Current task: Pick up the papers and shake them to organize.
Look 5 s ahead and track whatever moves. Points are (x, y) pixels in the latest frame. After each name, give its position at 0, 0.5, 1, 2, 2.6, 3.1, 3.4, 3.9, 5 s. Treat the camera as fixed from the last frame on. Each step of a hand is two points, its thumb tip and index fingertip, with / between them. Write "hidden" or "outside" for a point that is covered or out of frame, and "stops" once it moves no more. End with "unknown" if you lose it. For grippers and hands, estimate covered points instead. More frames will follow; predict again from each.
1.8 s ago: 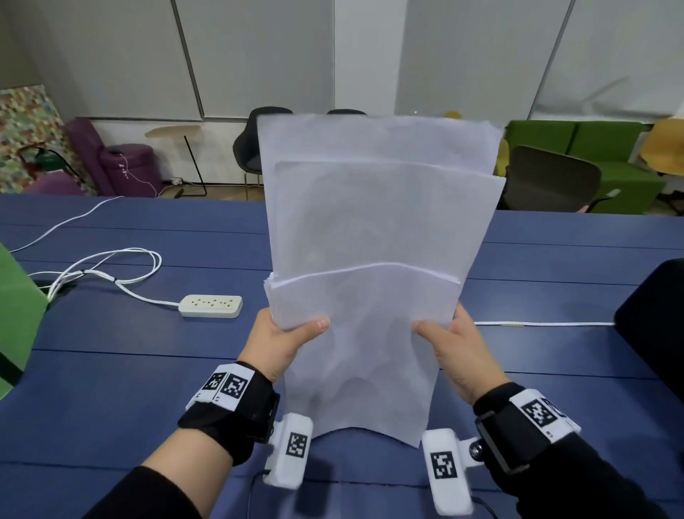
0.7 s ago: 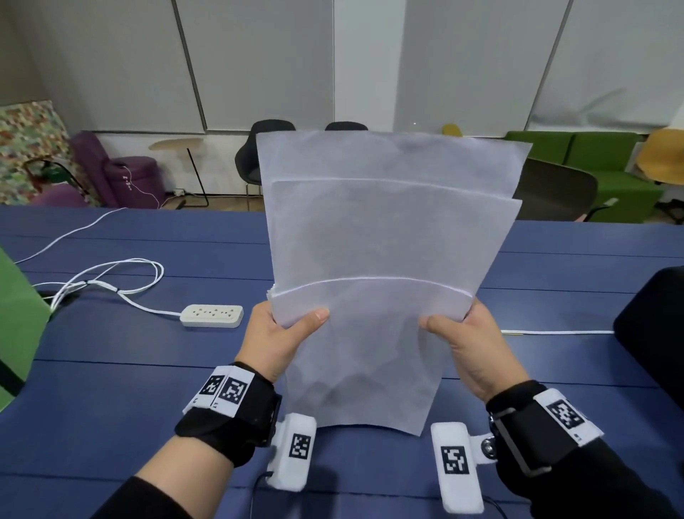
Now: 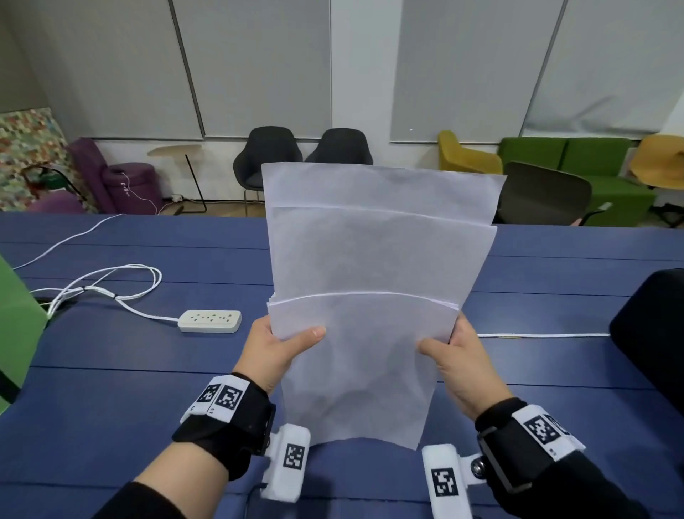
stack of white papers: (370, 316) (376, 309) (376, 300) (379, 315) (377, 324) stops
left hand: (325, 333)/(324, 311) (333, 325)/(331, 305) (331, 314)/(328, 301) (334, 318)/(333, 301) (312, 290)/(300, 317) (311, 295)/(300, 312) (305, 297)/(306, 303) (329, 316)/(322, 296) (294, 272)/(298, 274)
right hand: (419, 346)/(415, 309) (427, 342)/(421, 308) (414, 321)/(411, 299) (413, 324)/(410, 298) (442, 298)/(433, 299) (446, 308)/(459, 317) (438, 310)/(440, 296) (417, 326)/(436, 297) (475, 289)/(469, 290)

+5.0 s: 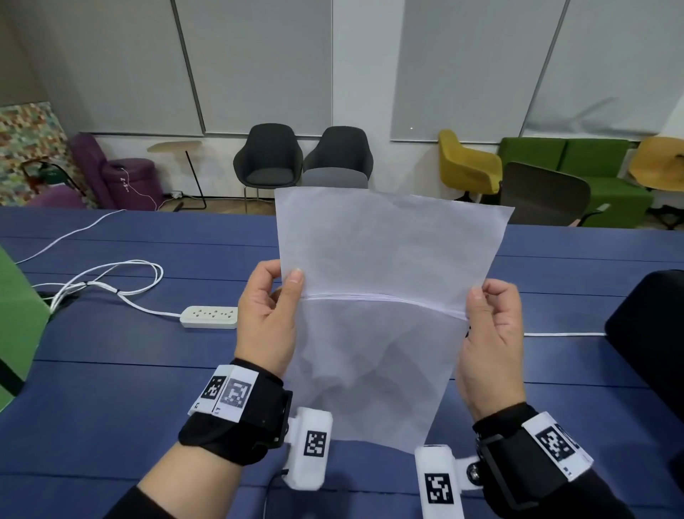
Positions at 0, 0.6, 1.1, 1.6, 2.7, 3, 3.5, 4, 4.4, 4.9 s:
stack of white papers: (377, 325) (376, 339) (375, 357) (372, 366) (371, 368) (375, 371) (361, 366) (349, 365) stops
left hand: (299, 269)/(303, 271) (304, 281)/(307, 270) (297, 281)/(300, 280) (310, 286)/(309, 291) (334, 343)/(336, 315) (337, 343)/(339, 317) (329, 351)/(330, 323) (316, 353)/(320, 323) (309, 351)/(314, 323) (309, 370)/(310, 345)
right hand: (475, 288)/(469, 288) (464, 298)/(461, 304) (465, 294)/(450, 305) (451, 299)/(441, 318) (411, 336)/(407, 319) (415, 335)/(407, 326) (397, 347)/(396, 332) (384, 360)/(387, 332) (375, 355)/(377, 327) (375, 380)/(376, 361)

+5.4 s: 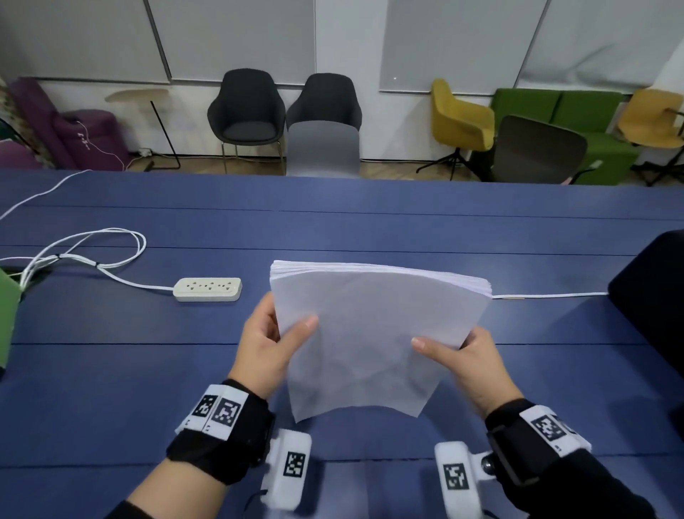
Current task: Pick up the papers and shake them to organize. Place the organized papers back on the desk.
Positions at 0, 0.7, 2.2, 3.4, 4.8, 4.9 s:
left hand: (318, 323)/(309, 299) (289, 284)/(305, 285) (323, 291)/(319, 257) (327, 321)/(327, 287) (325, 366)/(324, 351) (325, 372)/(324, 359)
right hand: (414, 345)/(415, 324) (419, 320)/(423, 297) (430, 297)/(446, 271) (410, 320)/(407, 290) (389, 374)/(389, 365) (387, 380)/(387, 370)

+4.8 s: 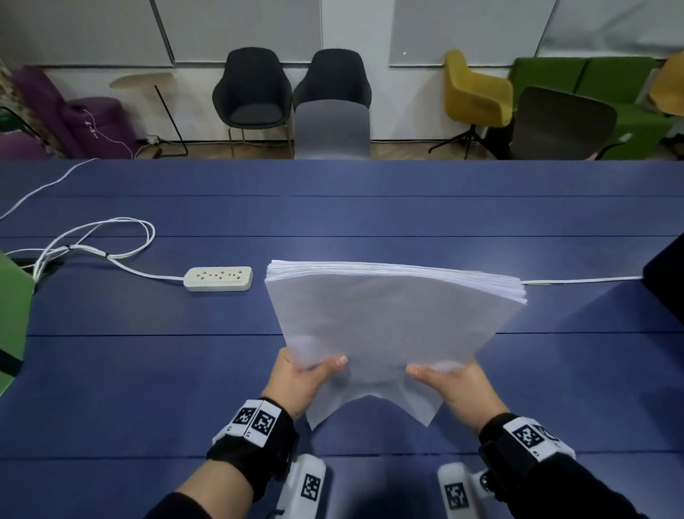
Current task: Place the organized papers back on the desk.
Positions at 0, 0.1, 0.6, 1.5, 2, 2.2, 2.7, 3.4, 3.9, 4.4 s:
stack of white papers: (385, 333) (385, 333) (339, 348) (330, 361) stops
left hand: (342, 360)/(341, 345) (342, 366)/(341, 353) (313, 364)/(304, 354) (275, 362)/(274, 361) (274, 371)/(275, 369) (271, 391)/(277, 380) (274, 390)/(284, 376) (272, 415)/(286, 395) (273, 415)/(286, 399) (272, 405)/(273, 391)
right hand: (410, 368)/(410, 358) (408, 373)/(408, 363) (367, 378)/(361, 358) (386, 363)/(388, 364) (394, 366)/(391, 369) (394, 384)/(396, 383) (397, 388)/(398, 388) (398, 410)/(400, 408) (400, 409)/(402, 408) (398, 406)/(405, 409)

